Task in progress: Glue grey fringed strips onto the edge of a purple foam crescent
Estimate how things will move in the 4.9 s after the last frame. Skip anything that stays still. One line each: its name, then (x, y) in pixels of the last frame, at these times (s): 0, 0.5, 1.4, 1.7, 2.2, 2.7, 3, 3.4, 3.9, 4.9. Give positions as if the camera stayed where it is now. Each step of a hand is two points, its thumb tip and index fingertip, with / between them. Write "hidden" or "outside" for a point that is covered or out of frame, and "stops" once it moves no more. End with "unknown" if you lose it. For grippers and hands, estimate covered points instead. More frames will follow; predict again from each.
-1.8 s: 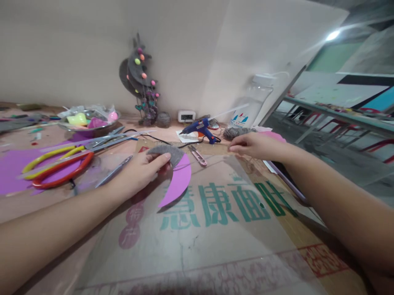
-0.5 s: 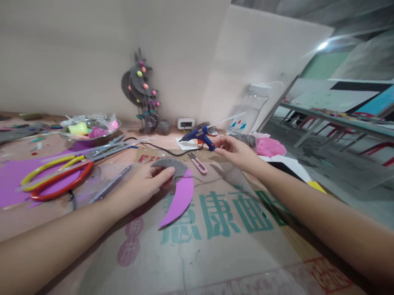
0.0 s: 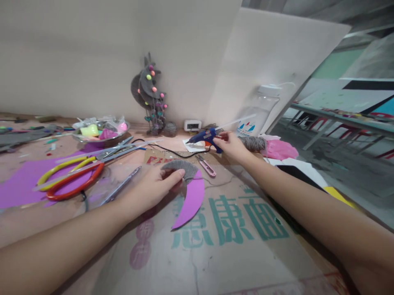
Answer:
blue hot glue gun: (206, 138) (206, 138) (206, 136) (219, 130) (239, 173) (230, 186) (228, 186) (227, 187) (228, 187) (232, 178)
grey yarn strand: (215, 184) (205, 197) (212, 232) stops
right hand: (213, 139)/(216, 137) (212, 195)/(217, 195) (204, 146)/(207, 142) (212, 139)/(213, 142) (223, 179)/(223, 185) (215, 194)/(222, 192) (213, 195)/(222, 193) (212, 197)/(220, 194) (212, 197)/(221, 195) (217, 185)/(222, 184)

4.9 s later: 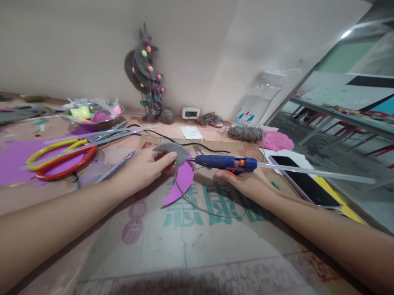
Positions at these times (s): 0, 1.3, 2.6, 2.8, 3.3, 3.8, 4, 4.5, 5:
purple foam crescent half wrapped in grey yarn: (183, 167) (185, 167) (185, 165) (186, 165) (187, 176) (185, 170) (186, 175) (188, 177) (189, 180)
blue hot glue gun: (228, 164) (249, 133) (209, 125) stops
grey yarn strand: (203, 211) (203, 211) (191, 195) (193, 185) (195, 165) (196, 169) stops
left hand: (177, 153)/(170, 169) (178, 153)/(170, 169) (177, 152)/(170, 168) (177, 153)/(169, 169) (182, 162)/(176, 176) (179, 156)/(171, 172) (181, 162)/(171, 176) (182, 166)/(176, 178) (184, 168)/(177, 181)
right hand: (213, 170)/(218, 171) (235, 136)/(228, 149) (192, 200)/(200, 188) (193, 191)/(193, 179) (199, 159)/(198, 162) (202, 167)/(203, 171) (203, 165)/(203, 168) (202, 163)/(202, 165) (203, 161)/(203, 163)

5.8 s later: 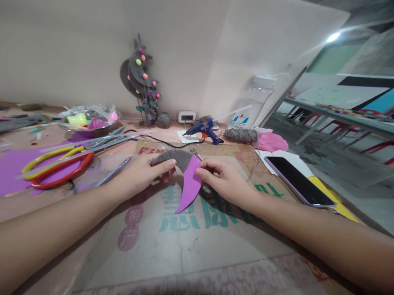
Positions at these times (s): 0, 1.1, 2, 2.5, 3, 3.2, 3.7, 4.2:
purple foam crescent half wrapped in grey yarn: (190, 170) (198, 185) (197, 177) (196, 174) (195, 175) (195, 174) (198, 184) (196, 172)
grey yarn strand: (199, 159) (189, 167) (188, 159) (187, 156) (186, 157) (186, 157) (187, 164) (186, 156)
left hand: (176, 163)/(173, 175) (182, 177)/(178, 183) (180, 169)/(173, 177) (179, 166)/(173, 175) (179, 166)/(171, 174) (178, 166)/(172, 174) (182, 175)/(176, 182) (179, 166)/(174, 173)
right hand: (196, 169)/(199, 178) (191, 174)/(195, 184) (210, 149)/(210, 157) (202, 156)/(198, 160) (202, 159)/(201, 169) (201, 159)/(195, 161) (188, 179)/(193, 182) (199, 163)/(194, 166)

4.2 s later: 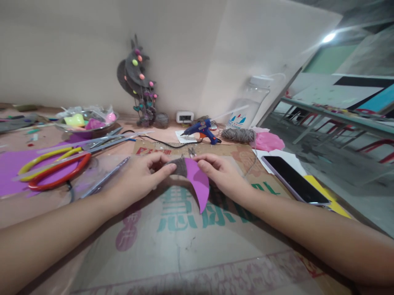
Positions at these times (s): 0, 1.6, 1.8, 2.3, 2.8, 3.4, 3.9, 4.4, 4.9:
purple foam crescent half wrapped in grey yarn: (193, 172) (179, 167) (177, 158) (182, 163) (182, 170) (178, 176) stops
small pink thread snips: (192, 153) (192, 153) (192, 153) (207, 145) (217, 139) (189, 176) (192, 180) (191, 183) (190, 184)
grey yarn strand: (183, 156) (196, 168) (178, 210) stops
left hand: (176, 166)/(171, 173) (168, 155)/(161, 169) (166, 150)/(161, 164) (170, 156)/(165, 167) (172, 160)/(167, 170) (172, 165)/(168, 174) (173, 166)/(169, 175) stops
right hand: (195, 163)/(191, 166) (216, 146)/(207, 138) (244, 184)/(214, 163) (194, 170)/(192, 162) (222, 145)/(215, 131) (197, 178)/(193, 169) (196, 181)/(190, 175) stops

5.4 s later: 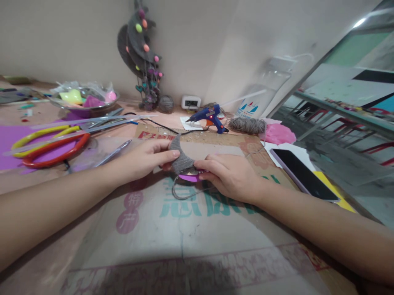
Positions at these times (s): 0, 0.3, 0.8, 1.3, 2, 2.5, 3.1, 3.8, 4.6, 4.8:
small pink thread snips: (194, 172) (194, 172) (196, 172) (193, 173) (200, 164) (201, 157) (209, 159) (212, 166) (198, 164) (197, 163)
left hand: (182, 153)/(175, 163) (181, 154)/(176, 163) (182, 153)/(175, 163) (182, 154)/(176, 163) (182, 154)/(174, 164) (182, 156)/(185, 158) (183, 151)/(178, 157) (175, 140)/(177, 149) (182, 152)/(173, 163) (181, 151)/(175, 162)
right hand: (200, 174)/(197, 167) (199, 175)/(197, 168) (201, 172)/(197, 165) (198, 176)/(195, 168) (207, 166)/(200, 160) (204, 160)/(201, 152) (201, 165)/(198, 146) (206, 165)/(201, 166) (198, 167)/(195, 159) (199, 165)/(196, 157)

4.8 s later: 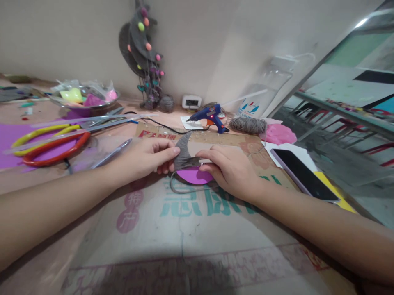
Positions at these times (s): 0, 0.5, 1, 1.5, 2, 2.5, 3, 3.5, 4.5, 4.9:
small pink thread snips: (198, 162) (196, 162) (196, 163) (196, 163) (197, 163) (195, 164) (205, 158) (201, 161) (198, 164) (196, 165)
right hand: (199, 165)/(197, 157) (198, 166)/(197, 158) (198, 165)/(197, 159) (198, 165)/(197, 159) (198, 166)/(196, 157) (198, 165)/(195, 160) (207, 162)/(205, 156) (203, 167)/(202, 160) (196, 170)/(197, 159) (198, 167)/(197, 160)

